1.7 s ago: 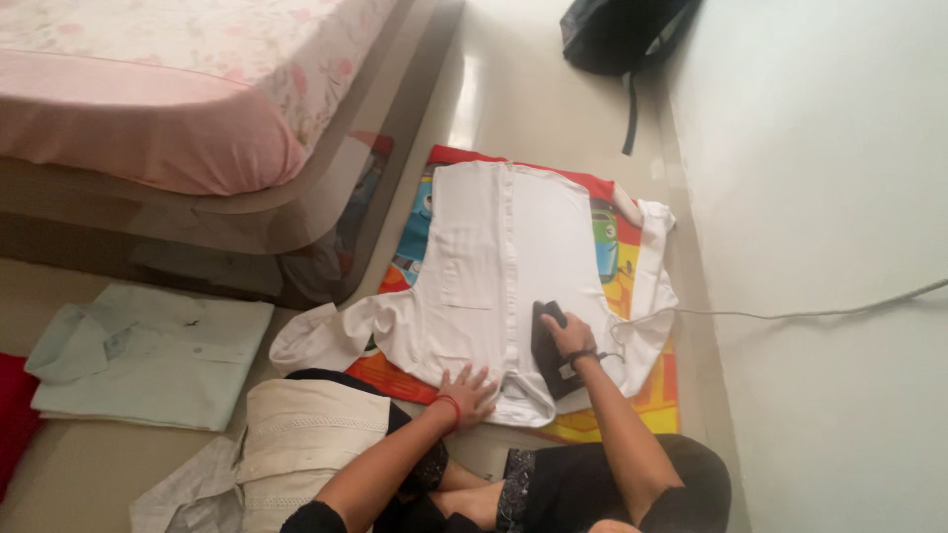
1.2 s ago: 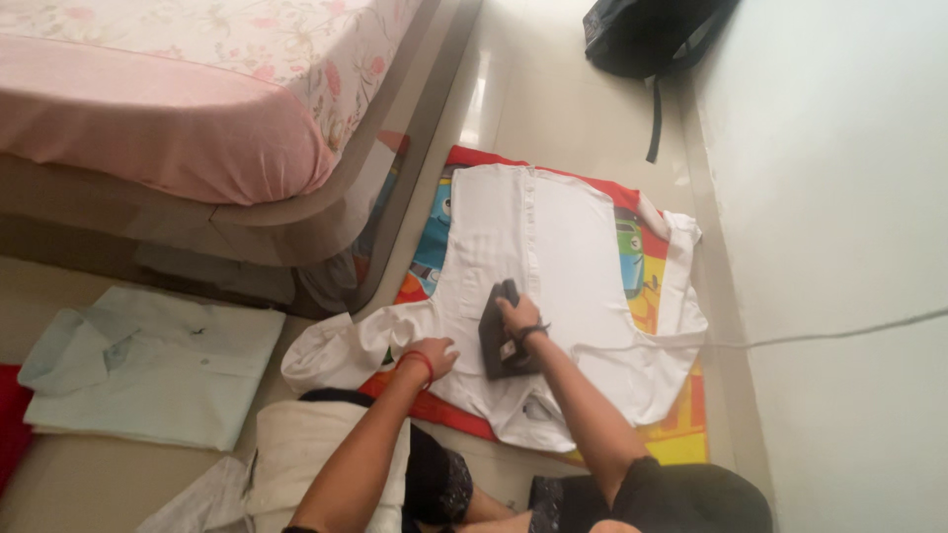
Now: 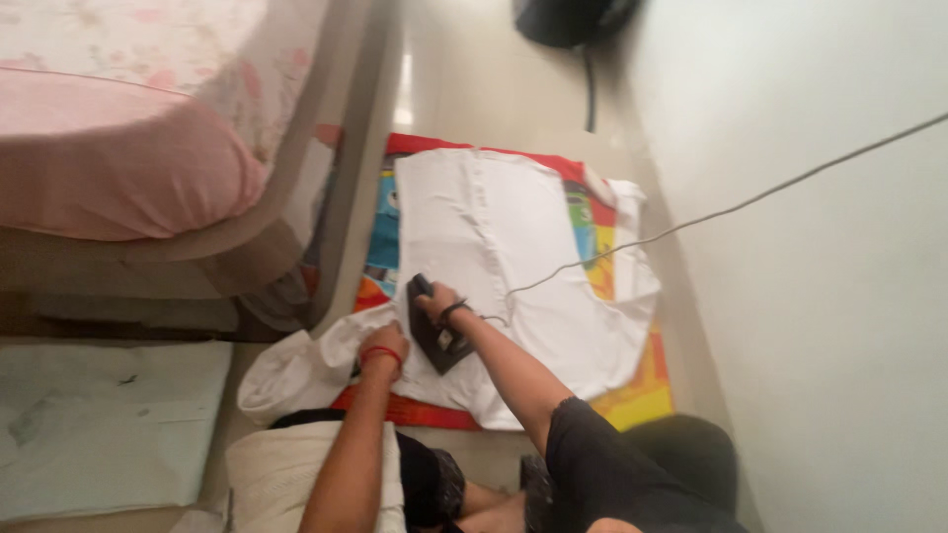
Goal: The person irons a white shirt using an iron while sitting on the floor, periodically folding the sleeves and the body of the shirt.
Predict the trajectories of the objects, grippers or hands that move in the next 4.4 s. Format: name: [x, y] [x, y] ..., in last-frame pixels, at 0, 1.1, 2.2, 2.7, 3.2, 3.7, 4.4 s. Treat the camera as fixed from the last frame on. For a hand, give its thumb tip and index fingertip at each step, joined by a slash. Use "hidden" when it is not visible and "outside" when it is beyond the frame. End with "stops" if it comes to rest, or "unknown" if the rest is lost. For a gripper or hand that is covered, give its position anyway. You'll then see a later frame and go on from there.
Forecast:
black corded iron: [436, 326] [654, 321] [654, 302] [656, 323] [643, 319] stops
white long-sleeved shirt: [492, 278] [488, 272] [428, 221] [426, 295] [427, 294] [462, 299] [481, 310]
left hand: [399, 336]/[398, 332] [435, 360]/[438, 375] [308, 235]/[305, 213] [333, 349]/[330, 323] [391, 362]/[375, 325] [466, 417]/[466, 394] [502, 381]/[487, 330]
right hand: [416, 298]/[428, 298] [644, 315]/[658, 305] [619, 305]/[636, 297] [614, 320]/[633, 311] [555, 355]/[566, 339] [486, 399]/[445, 411] [537, 260]/[537, 246]

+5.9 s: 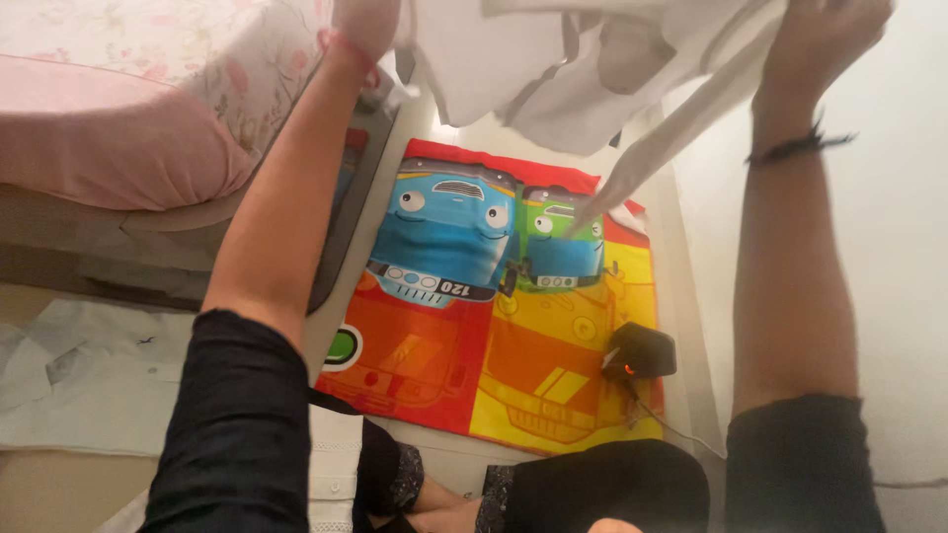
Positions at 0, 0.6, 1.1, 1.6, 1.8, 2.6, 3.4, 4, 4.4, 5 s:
black corded iron: [638, 354] [638, 354] [638, 354] [638, 354] [650, 365] [687, 354] [531, 369] [527, 357] [536, 370] [556, 362]
white long-sleeved shirt: [570, 52] [495, 283] [490, 281] [491, 283] [494, 280] [494, 280] [494, 280] [494, 280] [494, 280] [502, 267]
left hand: [394, 12]/outside [371, 339]/[380, 334] [369, 357]/[382, 345] [430, 367]/[440, 356] [504, 388]/[503, 361] [428, 402]/[425, 379] [435, 386]/[441, 367] [452, 358]/[454, 342] [565, 299]/[571, 300] [589, 296]/[585, 298]
right hand: [791, 3]/[802, 12] [563, 386]/[552, 380] [554, 401]/[550, 400] [570, 382]/[577, 383] [601, 378]/[626, 375] [660, 336]/[662, 336] [535, 327]/[533, 339] [533, 312]/[532, 322] [528, 324]/[524, 337] [528, 324]/[522, 338]

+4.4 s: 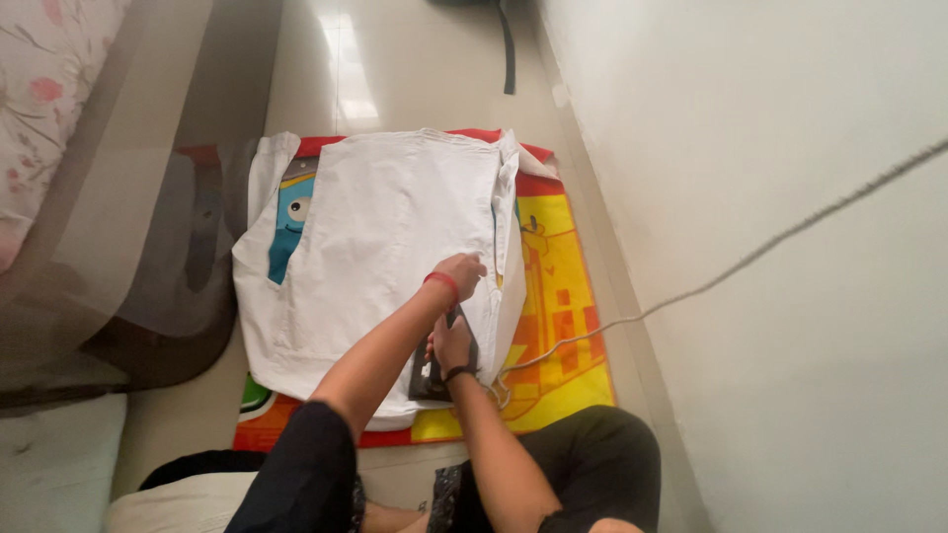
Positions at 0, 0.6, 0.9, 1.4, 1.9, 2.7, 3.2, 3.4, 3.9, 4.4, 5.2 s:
black corded iron: [441, 358] [464, 344] [468, 342] [459, 308] [443, 357] [468, 256] [431, 353] [426, 353] [424, 269] [415, 334] [419, 337]
left hand: [474, 276]/[481, 276] [501, 268]/[498, 270] [503, 265]/[502, 267] [405, 297]/[403, 283] [374, 344]/[363, 317] [375, 346]/[365, 315] [356, 350]/[345, 331] [352, 350]/[337, 331] [361, 358]/[353, 339] [361, 353]/[352, 338] [296, 306]/[275, 304]
right hand: [439, 311]/[439, 325] [440, 310]/[439, 326] [446, 303]/[445, 319] [466, 263]/[467, 274] [451, 312]/[453, 324] [478, 207]/[481, 228] [446, 297]/[448, 315] [443, 300]/[447, 319] [445, 221]/[447, 239] [430, 272]/[436, 289] [410, 287]/[450, 300]

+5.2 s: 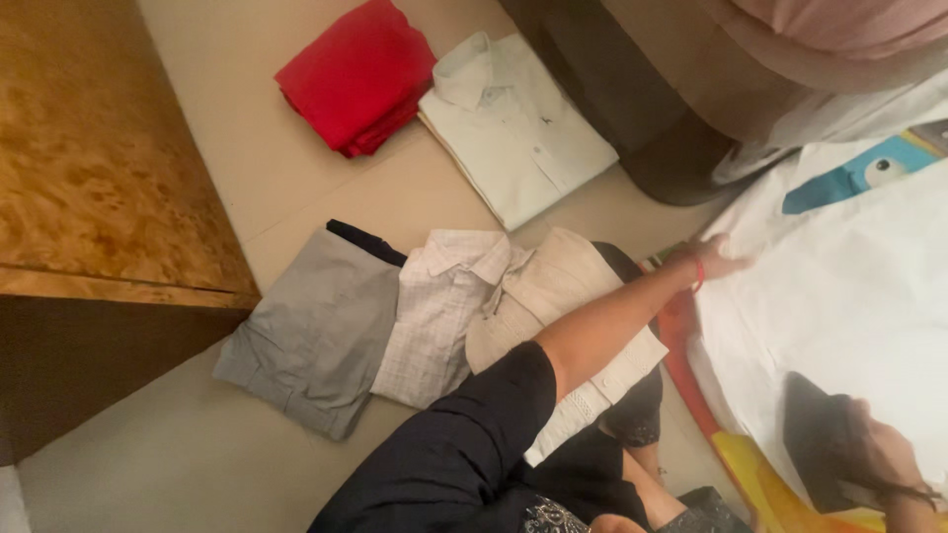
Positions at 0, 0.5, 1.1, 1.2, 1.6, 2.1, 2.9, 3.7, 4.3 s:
black corded iron: [829, 441] [797, 441] [810, 469] [811, 470] [796, 441] [761, 429] [762, 429] [752, 391] [816, 416]
left hand: [752, 270]/[725, 239] [718, 253]/[711, 260] [706, 258]/[695, 270] [704, 259]/[691, 272] [709, 261]/[689, 270] [711, 259]/[705, 268] [703, 254]/[699, 261] [704, 260]/[697, 263] [716, 263]/[707, 269]
right hand: [865, 390]/[857, 432] [811, 424]/[804, 394] [809, 428]/[807, 458] [808, 436]/[805, 454] [801, 404]/[794, 433] [764, 402]/[763, 421] [762, 389]/[760, 418] [750, 342]/[754, 373] [816, 387]/[846, 392]

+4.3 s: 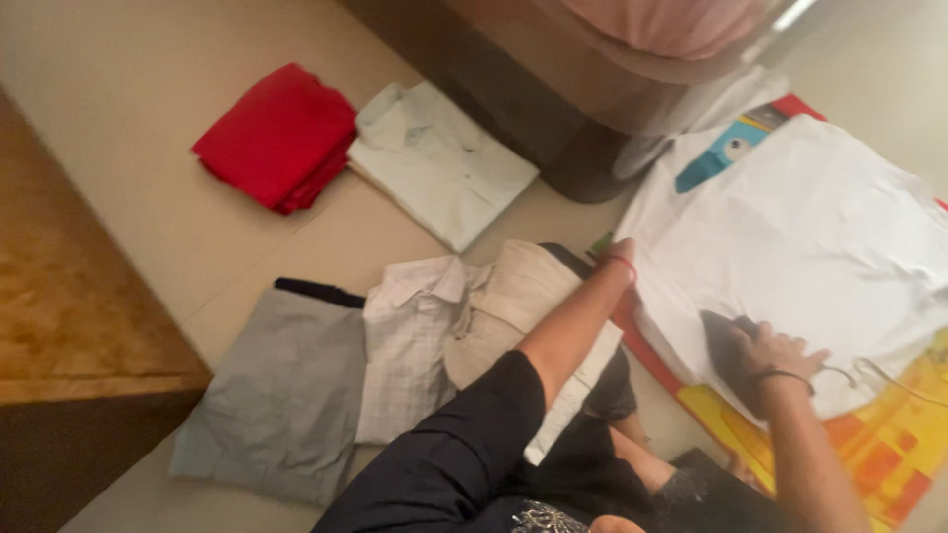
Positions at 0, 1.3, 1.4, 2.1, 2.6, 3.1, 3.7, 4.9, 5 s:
black corded iron: [745, 360] [784, 345] [756, 336] [733, 329] [726, 306] [699, 290] [679, 295] [711, 266] [721, 261]
left hand: [633, 250]/[628, 257] [622, 228]/[605, 231] [627, 232]/[605, 232] [607, 255]/[605, 250] [606, 256]/[604, 250] [605, 260]/[604, 253] [610, 254]/[607, 250] [644, 219]/[642, 219] [644, 217]/[644, 219]
right hand: [738, 334]/[762, 333] [773, 342]/[779, 330] [754, 340]/[756, 323] [696, 335]/[718, 328] [687, 316]/[705, 307] [657, 292]/[680, 279] [641, 310]/[657, 295] [668, 274]/[684, 259] [679, 263]/[696, 253]

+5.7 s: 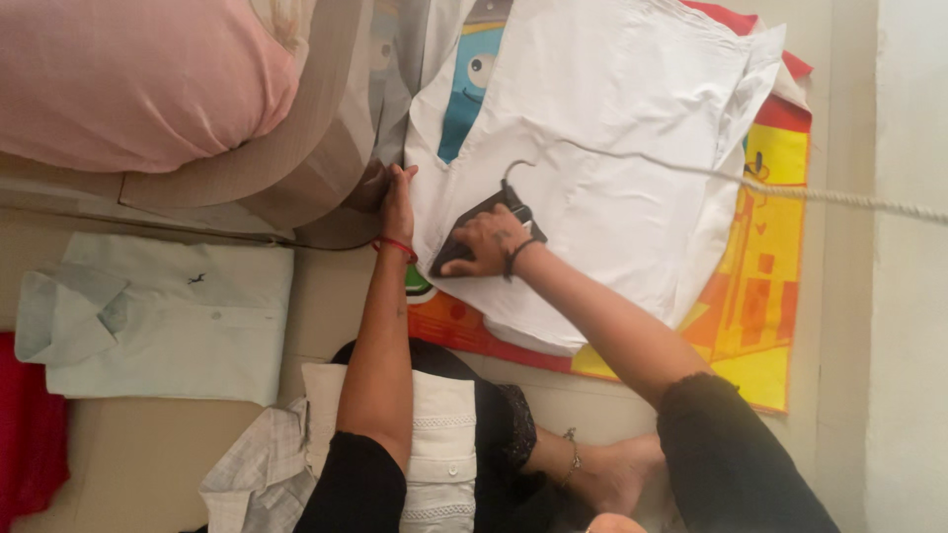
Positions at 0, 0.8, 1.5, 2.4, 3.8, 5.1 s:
black corded iron: [483, 238] [620, 277] [556, 237] [636, 269] [664, 191] [673, 142]
left hand: [394, 171]/[415, 166] [483, 197]/[491, 205] [470, 197]/[477, 207] [484, 205]/[482, 187] [515, 242]/[517, 211] [725, 15]/[706, 23]
right hand: [448, 279]/[464, 247] [589, 275]/[608, 266] [513, 214]/[544, 222] [648, 224]/[643, 249] [686, 139]/[676, 166] [685, 94]/[674, 112]

